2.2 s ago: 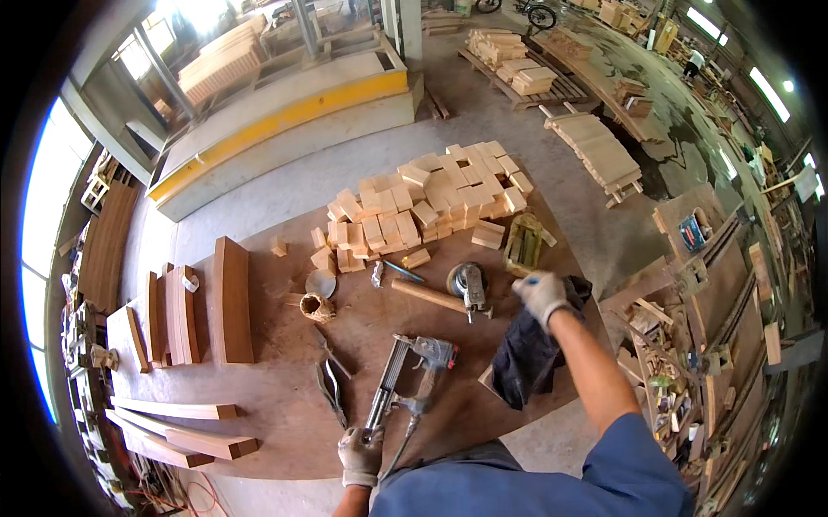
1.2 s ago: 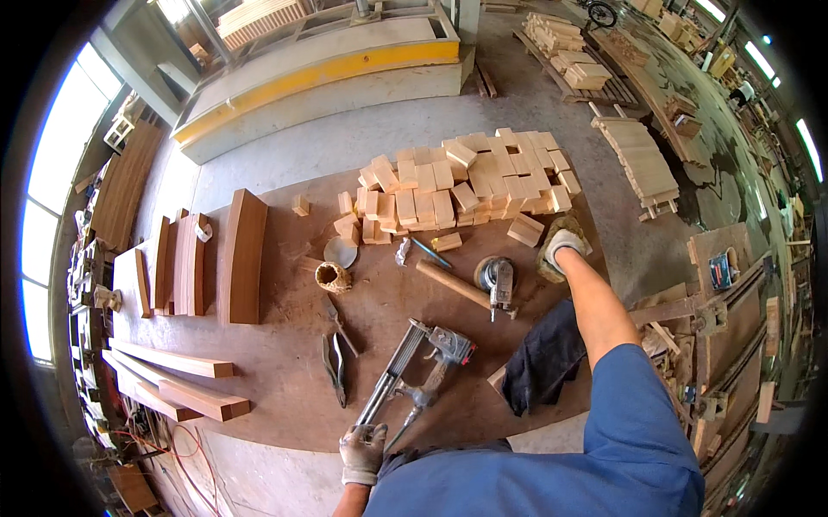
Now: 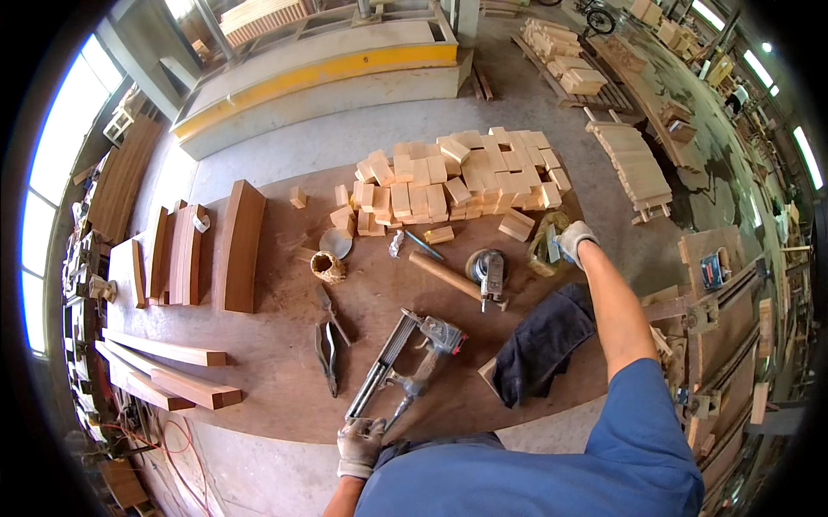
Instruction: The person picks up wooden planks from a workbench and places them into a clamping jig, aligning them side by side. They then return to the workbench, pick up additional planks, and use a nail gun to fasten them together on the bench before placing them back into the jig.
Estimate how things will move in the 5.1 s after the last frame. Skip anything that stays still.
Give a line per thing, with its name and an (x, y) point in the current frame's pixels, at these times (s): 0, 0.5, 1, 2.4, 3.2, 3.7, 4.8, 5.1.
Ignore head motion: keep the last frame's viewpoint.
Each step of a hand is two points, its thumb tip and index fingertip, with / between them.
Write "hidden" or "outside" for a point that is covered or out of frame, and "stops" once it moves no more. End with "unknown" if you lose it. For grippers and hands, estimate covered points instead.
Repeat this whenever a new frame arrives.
grey pneumatic nail gun: (411, 358) (410, 359) (409, 359) (417, 351) (419, 356) (372, 364) (369, 396) (370, 393)
long strip of nails: (552, 243) (545, 250) (429, 363) hidden hidden hidden hidden hidden
left hand: (381, 423)/(374, 425) (382, 421)/(377, 421) (388, 410)/(383, 402) (385, 395)/(383, 393) (370, 424)/(358, 414) (309, 400)/(309, 385) (354, 438)/(338, 423) (359, 444)/(347, 429)
right hand: (558, 241)/(566, 244) (548, 246)/(548, 254) (418, 350)/(419, 354) (414, 325)/(429, 333) (436, 347)/(441, 356) (388, 363)/(391, 367) (381, 404)/(384, 409) (386, 393)/(388, 399)

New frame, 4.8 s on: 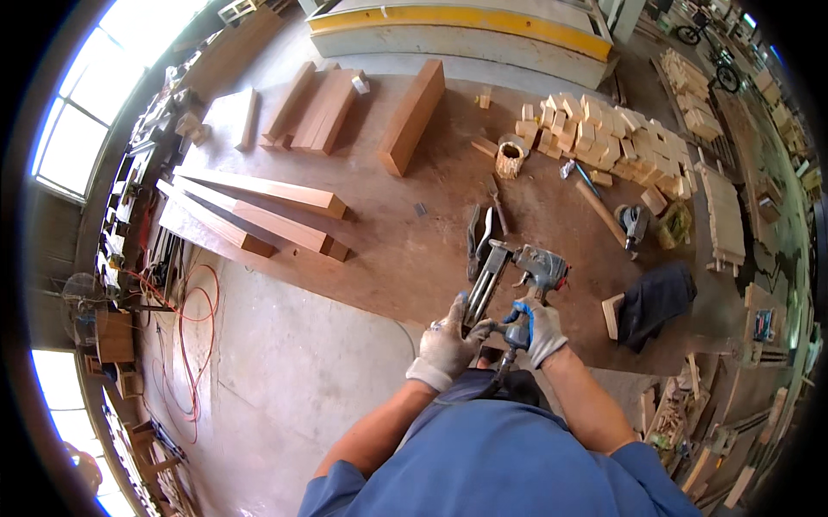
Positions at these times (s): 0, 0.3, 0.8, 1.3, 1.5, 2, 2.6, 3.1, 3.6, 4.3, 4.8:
grey pneumatic nail gun: (515, 286) (522, 280) (528, 276) (532, 288) (542, 285) (560, 276) (582, 266) (583, 254) (592, 259) (579, 289) (571, 283)
left hand: (481, 326)/(468, 306) (491, 330)/(489, 308) (501, 341)/(478, 336) (488, 286)/(484, 281) (506, 291)/(507, 276) (528, 290)/(528, 266) (498, 307)/(492, 296) (495, 307)/(492, 299) (486, 308)/(481, 300) (493, 267)/(483, 267) (553, 260)/(543, 260)
right hand: (521, 298)/(517, 307) (531, 288)/(526, 297) (536, 285)/(531, 292) (543, 294)/(540, 297) (545, 297)/(549, 293) (567, 278)/(564, 268) (584, 269)/(586, 261) (589, 253)/(587, 246) (597, 251)/(597, 248) (586, 280)/(583, 276) (578, 276)/(572, 276)

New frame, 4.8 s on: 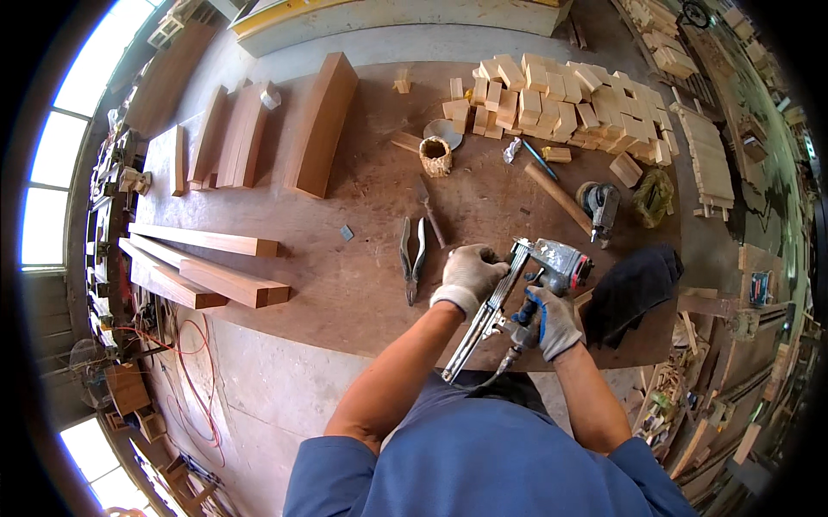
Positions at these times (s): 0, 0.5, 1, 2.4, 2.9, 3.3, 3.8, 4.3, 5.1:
grey pneumatic nail gun: (527, 292) (522, 296) (521, 290) (465, 272) (388, 282) (391, 325) (344, 331) (328, 328) (311, 316)
left hand: (503, 267)/(493, 266) (505, 262)/(496, 261) (500, 258)/(497, 258) (378, 269)/(413, 257) (370, 391)/(375, 386) (398, 442)/(398, 440) (263, 343)/(253, 327) (275, 306)/(276, 273) (275, 292)/(276, 286)
right hand: (533, 285)/(529, 281) (522, 294)/(522, 288) (532, 291)/(522, 282) (477, 277)/(480, 288) (395, 309)/(390, 294) (397, 346)/(401, 341) (341, 354)/(351, 345) (319, 348)/(330, 340) (310, 335)/(314, 331)

